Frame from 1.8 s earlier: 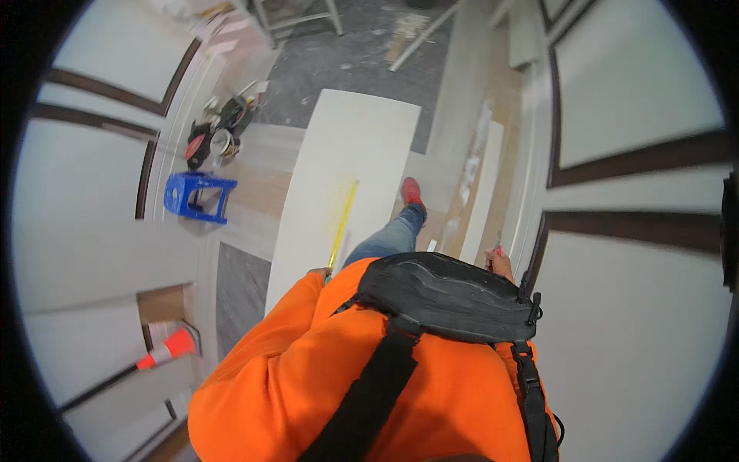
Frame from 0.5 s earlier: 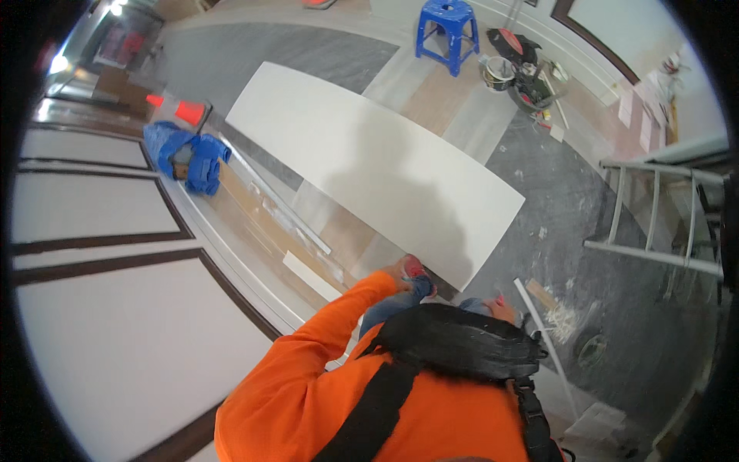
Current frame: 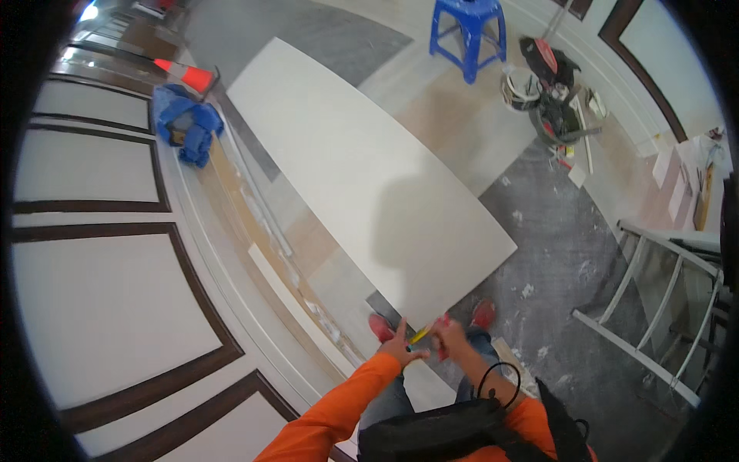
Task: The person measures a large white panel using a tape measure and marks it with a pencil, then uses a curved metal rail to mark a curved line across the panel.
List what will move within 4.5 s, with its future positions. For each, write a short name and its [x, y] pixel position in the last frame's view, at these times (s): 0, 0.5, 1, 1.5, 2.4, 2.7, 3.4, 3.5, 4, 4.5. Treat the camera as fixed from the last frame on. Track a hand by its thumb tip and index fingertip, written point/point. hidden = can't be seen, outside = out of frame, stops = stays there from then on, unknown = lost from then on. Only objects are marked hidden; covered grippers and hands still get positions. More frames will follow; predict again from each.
tape measure with yellow blade: [411, 343] [380, 325] [394, 295] stops
red utility knife: [443, 326] [523, 273] [490, 304] [470, 290] [404, 295] [399, 299] [396, 292] stops
left hand: [415, 354]/[398, 324] [380, 322]/[378, 324] [394, 291]/[395, 296] [392, 291]/[389, 295] [388, 297]/[382, 303] stops
right hand: [431, 320]/[431, 324] [519, 260]/[518, 266] [484, 303]/[483, 303] [464, 295]/[465, 294] [404, 298]/[408, 298] [402, 303]/[404, 302] [396, 298]/[400, 296] [395, 298]/[399, 296] [394, 297]/[398, 294] [400, 299]/[402, 296]

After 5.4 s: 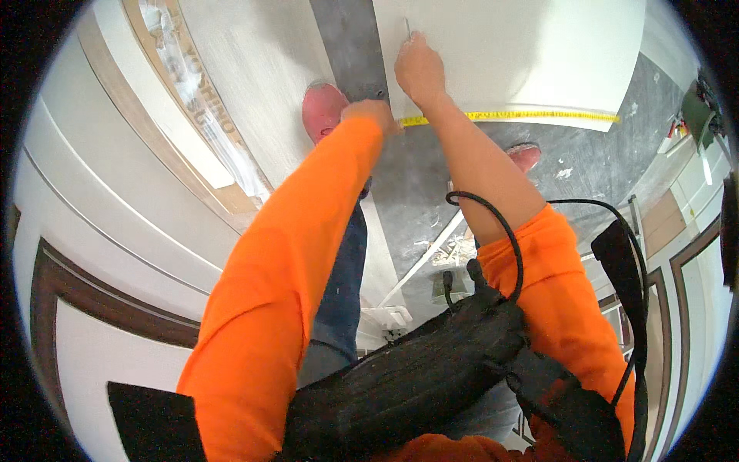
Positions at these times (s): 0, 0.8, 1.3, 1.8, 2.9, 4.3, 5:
tape measure with yellow blade: [390, 120] [320, 266] [190, 277] hidden hidden hidden hidden
red utility knife: [409, 33] [642, 162] [622, 272] [616, 56] hidden hidden hidden
left hand: [397, 129]/[380, 120] [333, 265]/[320, 263] [188, 278]/[200, 273] unknown
right hand: [406, 48]/[411, 43] [642, 160]/[635, 152] [641, 239]/[633, 243] outside unknown

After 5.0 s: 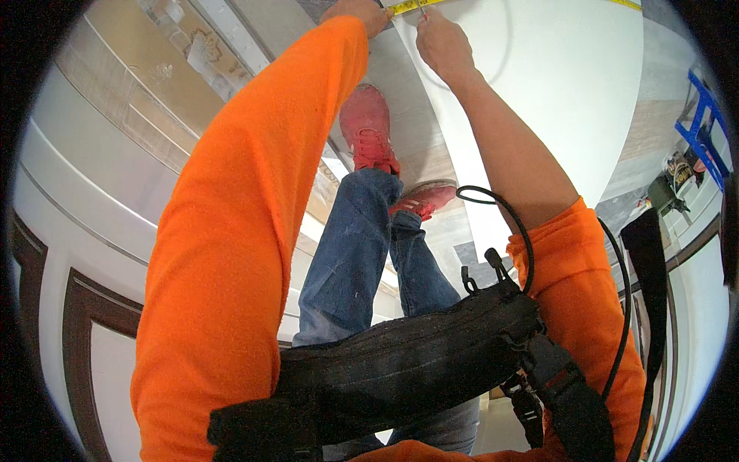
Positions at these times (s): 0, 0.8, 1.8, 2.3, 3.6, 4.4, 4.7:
tape measure with yellow blade: [386, 14] [445, 117] [264, 227] [140, 186] hidden hidden hidden
red utility knife: [423, 14] [411, 13] [581, 221] [578, 237] hidden hidden hidden
left hand: [391, 13]/[370, 22] [442, 119]/[429, 121] [269, 225]/[275, 226] [130, 181]/[152, 191] unknown
right hand: [425, 25]/[429, 19] [414, 26]/[420, 23] [577, 215]/[573, 223] [561, 242]/[553, 241] unknown

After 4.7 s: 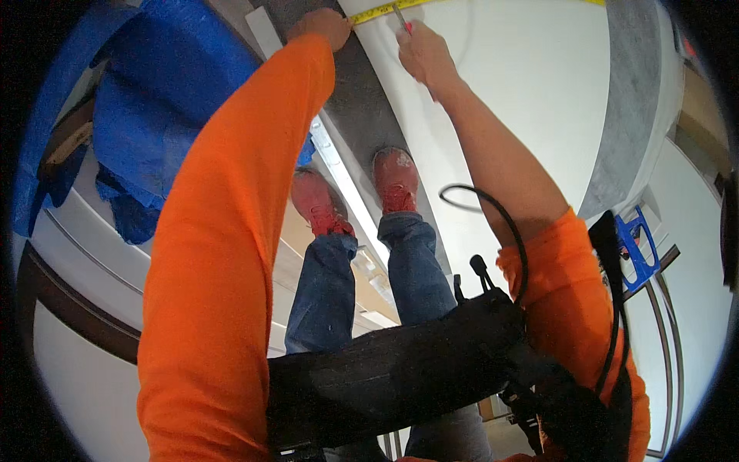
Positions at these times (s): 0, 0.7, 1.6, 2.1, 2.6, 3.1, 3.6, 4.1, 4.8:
tape measure with yellow blade: [345, 24] [349, 22] [393, 78] [415, 110] [456, 137] [325, 179] [252, 210] [247, 245] [247, 245]
red utility knife: [406, 25] [386, 21] [389, 23] [391, 24] [413, 18] [441, 74] [344, 122] [334, 245] hidden
long silver metal rail: [349, 191] [349, 191] [349, 191] [349, 191] [349, 191] [349, 191] [374, 184] [348, 193] hidden
left hand: [347, 25]/[333, 30] [350, 26]/[335, 33] [360, 22]/[344, 38] [413, 115]/[401, 116] [476, 144]/[458, 131] [365, 172]/[335, 153] [269, 207]/[250, 209] [312, 288]/[301, 271] unknown
right hand: [400, 38]/[405, 36] [390, 40]/[395, 40] [390, 36]/[394, 39] [387, 38]/[392, 36] [400, 24]/[405, 20] [429, 69]/[429, 64] [321, 139]/[353, 116] [301, 263]/[327, 231] unknown

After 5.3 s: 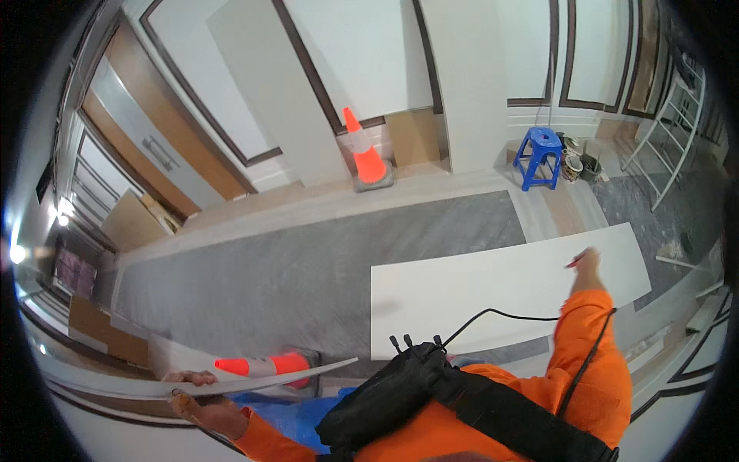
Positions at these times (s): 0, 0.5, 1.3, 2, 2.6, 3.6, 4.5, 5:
red utility knife: [574, 263] [432, 263] [285, 257] [368, 195] [290, 218] [209, 253] [330, 323] [364, 331]
long silver metal rail: [173, 389] [130, 315] [197, 220] [357, 122] [270, 162] [383, 144] [481, 273] [477, 330]
left hand: [170, 394]/[181, 377] [140, 344]/[157, 317] [162, 220]/[165, 214] [174, 175]/[173, 166] [261, 205]/[275, 188] [388, 167]/[397, 171] [518, 262]/[511, 263] [539, 311]/[536, 305]
right hand: [585, 243]/[583, 248] [429, 262]/[431, 261] [277, 267]/[281, 256] [352, 198]/[364, 189] [283, 217]/[296, 212] [185, 224]/[204, 250] [337, 341]/[336, 335] [368, 353]/[365, 346]

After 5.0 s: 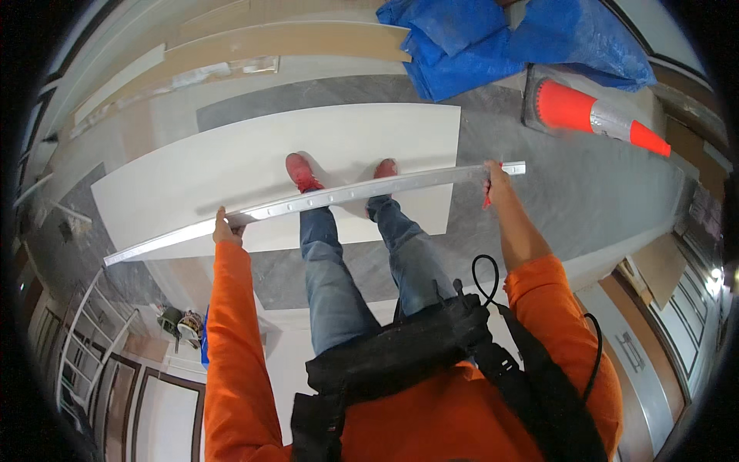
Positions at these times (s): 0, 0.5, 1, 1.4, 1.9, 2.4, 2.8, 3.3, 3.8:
red utility knife: [487, 195] [441, 169] [459, 146] [458, 145] [484, 149] [443, 135] stops
long silver metal rail: [318, 199] [308, 156] [292, 136] [290, 132] [319, 130] [335, 124] stops
left hand: [219, 205]/[226, 210] [234, 158]/[237, 165] [261, 130]/[263, 144] [261, 126]/[262, 140] [278, 126]/[280, 140] [262, 125]/[261, 139] stops
right hand: [486, 160]/[487, 170] [439, 142]/[441, 150] [455, 122]/[456, 127] [457, 122]/[455, 127] [480, 127]/[479, 133] [444, 115]/[459, 126] stops

